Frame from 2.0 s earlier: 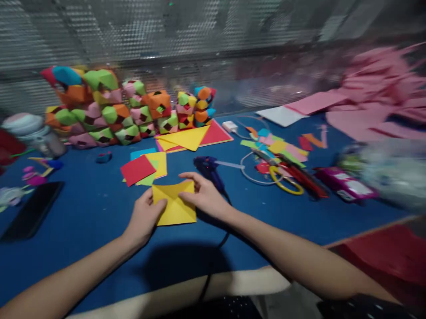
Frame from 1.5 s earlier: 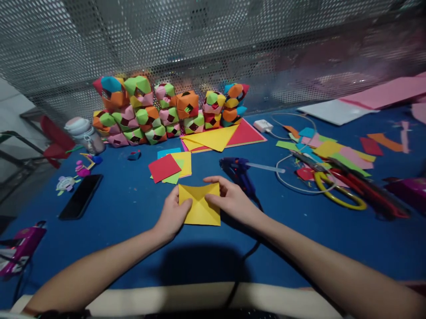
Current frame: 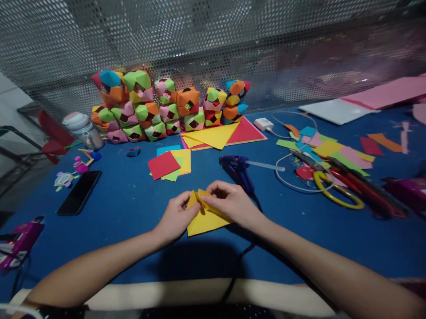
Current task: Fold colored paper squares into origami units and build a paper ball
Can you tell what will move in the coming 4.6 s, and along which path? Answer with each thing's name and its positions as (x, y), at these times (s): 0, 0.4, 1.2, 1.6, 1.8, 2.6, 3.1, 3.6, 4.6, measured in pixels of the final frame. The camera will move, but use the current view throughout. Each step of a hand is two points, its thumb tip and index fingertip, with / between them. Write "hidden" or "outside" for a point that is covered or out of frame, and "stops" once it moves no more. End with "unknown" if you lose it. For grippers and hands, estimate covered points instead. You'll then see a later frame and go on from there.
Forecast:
left hand: (204, 204)/(203, 204) (203, 203)/(201, 203) (194, 194)/(197, 198) (196, 199)/(197, 194) (197, 204)/(197, 202) (196, 206)/(202, 204) (201, 208)/(204, 203) (199, 206)/(202, 203) (194, 201)/(202, 197)
right hand: (201, 197)/(208, 201) (202, 200)/(202, 201) (205, 202)/(201, 205) (204, 199)/(204, 204) (205, 199)/(205, 204) (209, 202)/(200, 206) (208, 204)/(199, 207) (204, 207)/(198, 206) (208, 198)/(204, 200)

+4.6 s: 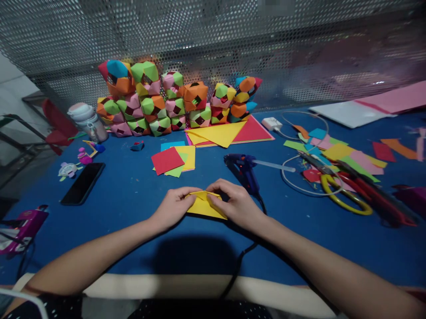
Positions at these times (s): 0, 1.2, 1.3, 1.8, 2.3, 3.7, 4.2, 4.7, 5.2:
yellow folded origami paper: (204, 205) (201, 207) (201, 207) (201, 213) (201, 213) (202, 203) (203, 207) stops
left hand: (197, 197)/(205, 194) (199, 196)/(201, 199) (199, 196)/(201, 199) (200, 203)/(201, 203) (200, 203)/(206, 203) (194, 195)/(189, 196) (195, 196)/(190, 198) (196, 198)/(191, 198) (198, 201)/(194, 197)

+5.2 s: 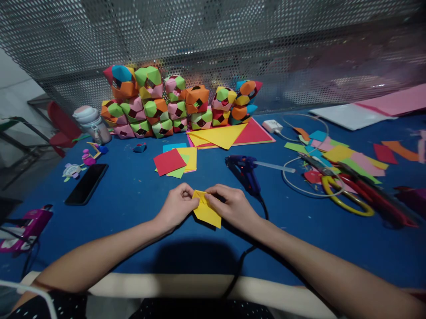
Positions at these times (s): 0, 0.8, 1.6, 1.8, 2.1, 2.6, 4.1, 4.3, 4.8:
yellow folded origami paper: (206, 209) (207, 216) (204, 203) (198, 204) (200, 204) stops
left hand: (200, 201)/(196, 198) (205, 199)/(203, 206) (199, 198)/(197, 181) (195, 194)/(200, 182) (195, 193)/(200, 182) (200, 194)/(202, 186) (199, 199)/(203, 195) (199, 197)/(201, 197) (198, 197)/(203, 194)
right hand: (208, 196)/(204, 199) (206, 197)/(203, 199) (210, 194)/(204, 185) (208, 207)/(199, 182) (217, 199)/(200, 186) (210, 194)/(203, 191) (211, 195)/(204, 197) (210, 195)/(205, 196) (213, 195)/(210, 196)

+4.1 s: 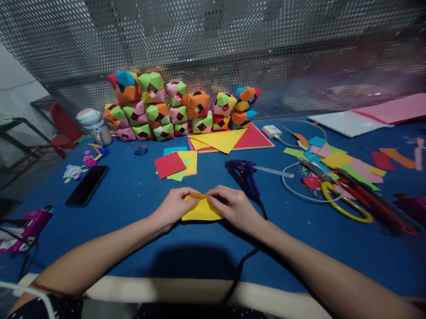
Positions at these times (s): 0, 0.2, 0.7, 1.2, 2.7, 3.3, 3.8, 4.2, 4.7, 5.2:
yellow folded origami paper: (201, 209) (201, 210) (202, 209) (203, 209) (205, 208) (203, 212) (205, 208) (203, 215) (199, 220) (184, 217)
left hand: (199, 202)/(203, 198) (199, 200)/(201, 200) (198, 201)/(203, 197) (195, 201)/(202, 199) (202, 202)/(204, 193) (203, 201)/(205, 205) (198, 199)/(206, 198) (202, 203)/(204, 206) (199, 208)/(200, 212) (181, 207)/(186, 207)
right hand: (211, 198)/(205, 200) (210, 198)/(206, 199) (213, 199)/(210, 200) (213, 198)/(210, 199) (213, 197)/(211, 202) (208, 200)/(202, 202) (212, 196)/(206, 200) (209, 201)/(202, 203) (203, 208)/(198, 209) (183, 203)/(182, 207)

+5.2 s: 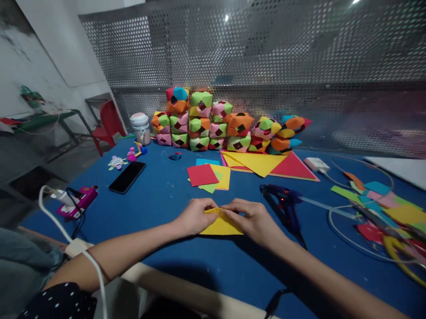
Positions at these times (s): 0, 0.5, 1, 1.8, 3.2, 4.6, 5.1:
yellow folded origami paper: (220, 224) (219, 228) (219, 232) (214, 233) (214, 237) (214, 230) (217, 226)
left hand: (216, 214)/(220, 216) (215, 217)/(218, 220) (216, 217)/(221, 219) (215, 217)/(219, 220) (215, 224)/(215, 223) (214, 216)/(214, 219) (212, 214)/(209, 212)
right hand: (224, 210)/(218, 214) (223, 215)/(216, 218) (226, 219)/(217, 220) (224, 217)/(219, 223) (222, 216)/(219, 221) (223, 215)/(220, 207) (227, 212)/(226, 215)

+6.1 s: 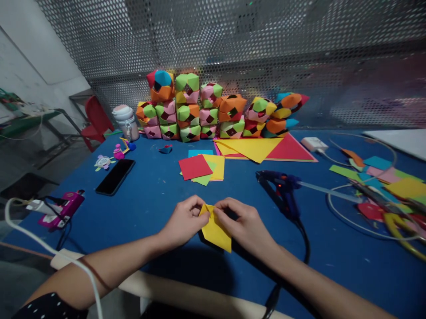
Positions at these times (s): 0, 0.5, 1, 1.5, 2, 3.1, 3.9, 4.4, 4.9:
yellow folded origami paper: (215, 229) (214, 229) (216, 239) (214, 222) (213, 223) (214, 216) (213, 217) (215, 219) (215, 221)
left hand: (210, 214)/(206, 214) (213, 212)/(208, 217) (210, 219)/(206, 227) (209, 208)/(207, 211) (210, 209)/(209, 211) (209, 203)/(209, 206) (209, 205)/(208, 207) (211, 209)/(207, 212) (216, 212)/(210, 213)

